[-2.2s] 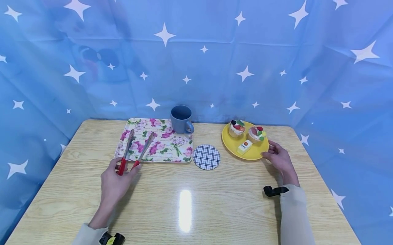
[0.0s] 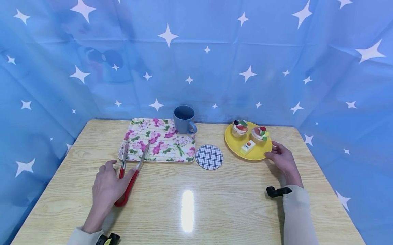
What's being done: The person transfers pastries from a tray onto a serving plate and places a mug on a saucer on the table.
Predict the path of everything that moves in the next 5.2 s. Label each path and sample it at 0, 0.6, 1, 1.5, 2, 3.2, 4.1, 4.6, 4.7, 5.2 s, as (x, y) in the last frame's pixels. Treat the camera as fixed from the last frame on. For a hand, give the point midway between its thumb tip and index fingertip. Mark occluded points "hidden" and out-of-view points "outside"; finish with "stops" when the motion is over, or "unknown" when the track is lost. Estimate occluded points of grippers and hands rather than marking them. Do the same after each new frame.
left hand: (128, 167) (132, 155) (142, 147) (157, 143) (168, 139) (193, 134) (202, 129) (201, 130) (200, 130) (196, 130)
right hand: (274, 147) (274, 143) (269, 142) (260, 140) (247, 141) (220, 157) stops

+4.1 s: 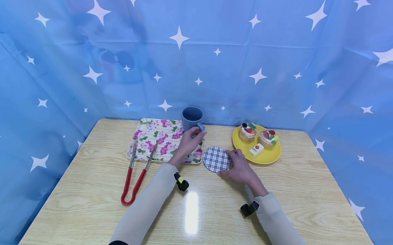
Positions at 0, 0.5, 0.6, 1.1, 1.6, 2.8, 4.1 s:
blue mug: (192, 119) (193, 120) (193, 120) (193, 120) (194, 121) (195, 126) (206, 135)
left hand: (210, 131) (209, 132) (208, 132) (204, 131) (200, 134) (196, 139) (206, 153)

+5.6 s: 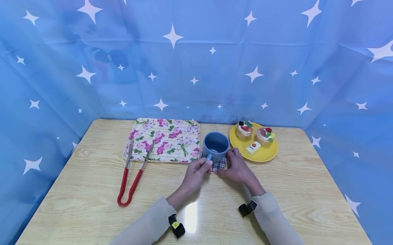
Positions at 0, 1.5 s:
left hand: (216, 166) (184, 143)
right hand: (225, 161) (246, 149)

